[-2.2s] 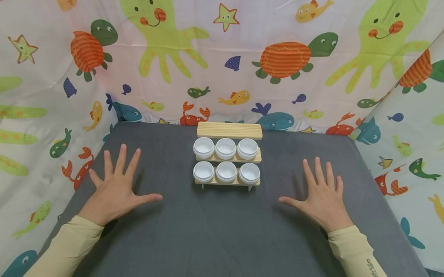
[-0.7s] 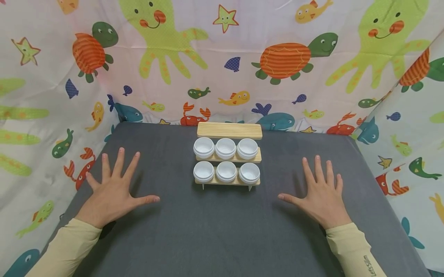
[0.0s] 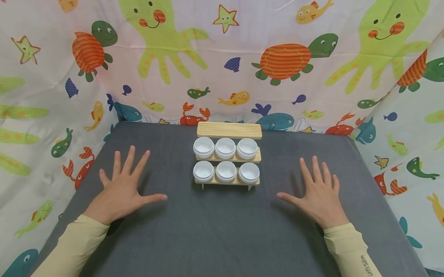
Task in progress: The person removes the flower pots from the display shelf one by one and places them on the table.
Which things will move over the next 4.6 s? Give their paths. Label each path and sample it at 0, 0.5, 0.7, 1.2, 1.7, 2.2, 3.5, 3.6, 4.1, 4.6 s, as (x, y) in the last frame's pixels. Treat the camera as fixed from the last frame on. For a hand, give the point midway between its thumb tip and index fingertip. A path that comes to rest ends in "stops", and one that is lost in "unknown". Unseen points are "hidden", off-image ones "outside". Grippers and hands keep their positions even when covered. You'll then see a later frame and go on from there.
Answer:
small white flower pot: (247, 149) (247, 149) (247, 149) (247, 149) (247, 149) (247, 149) (252, 149) (254, 150) (270, 151) (278, 157)
left hand: (159, 172) (185, 156) (193, 148) (200, 148) stops
right hand: (291, 176) (282, 172) (279, 170) (270, 161) (253, 149) (247, 147) (251, 148) (253, 148) (269, 150) (277, 155)

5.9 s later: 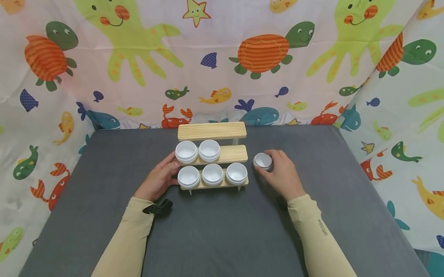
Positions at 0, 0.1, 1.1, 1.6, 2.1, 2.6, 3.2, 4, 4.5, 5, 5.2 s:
small white flower pot: (210, 151) (210, 151) (210, 151) (210, 151) (210, 151) (210, 151) (209, 150) (215, 151) (226, 150) (239, 148) (244, 150)
right hand: (262, 160) (262, 161) (262, 161) (264, 158) (233, 151) (208, 150) (208, 150) (214, 150) (225, 149) (239, 148) (243, 148)

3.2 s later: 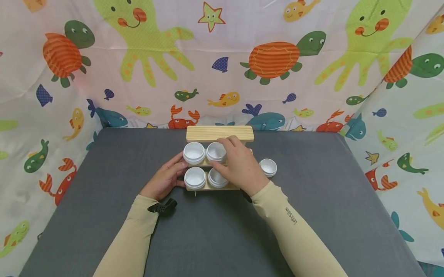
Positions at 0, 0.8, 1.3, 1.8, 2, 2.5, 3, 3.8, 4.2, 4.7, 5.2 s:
small white flower pot: (216, 152) (221, 153) (233, 153) (247, 152) (251, 153) (265, 153) (278, 154) (291, 157) (289, 161) stops
right hand: (215, 152) (222, 153) (232, 152) (247, 152) (251, 152) (265, 152) (277, 153) (290, 156) (288, 159) stops

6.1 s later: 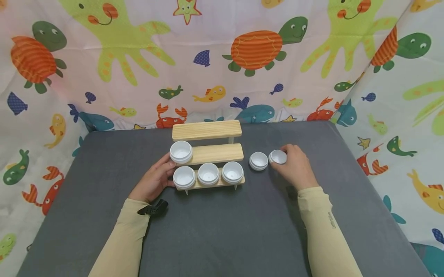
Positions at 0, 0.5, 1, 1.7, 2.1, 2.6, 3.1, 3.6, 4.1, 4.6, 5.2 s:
small white flower pot: (181, 152) (181, 152) (181, 152) (181, 152) (181, 152) (180, 152) (180, 151) (183, 152) (200, 153) (230, 148) (270, 148)
right hand: (278, 157) (278, 157) (278, 154) (213, 148) (187, 153) (180, 153) (179, 152) (182, 152) (198, 151) (229, 148) (270, 146)

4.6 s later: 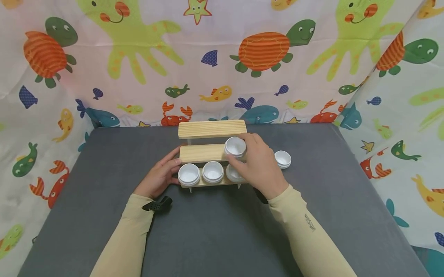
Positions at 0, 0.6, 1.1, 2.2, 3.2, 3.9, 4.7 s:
small white flower pot: (235, 148) (275, 148) (296, 148) (303, 155) stops
right hand: (235, 147) (275, 147) (296, 147) (304, 154) (301, 155) (301, 156) (297, 147)

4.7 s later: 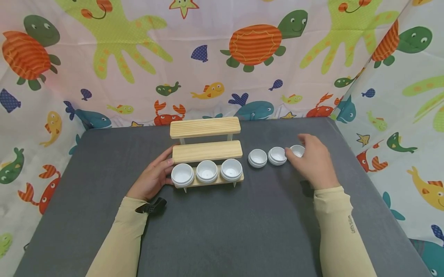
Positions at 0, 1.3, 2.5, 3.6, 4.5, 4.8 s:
small white flower pot: (231, 170) (231, 170) (232, 170) (260, 174) (261, 177) (261, 178)
right hand: (293, 143) (231, 169) (231, 169) (259, 173) stops

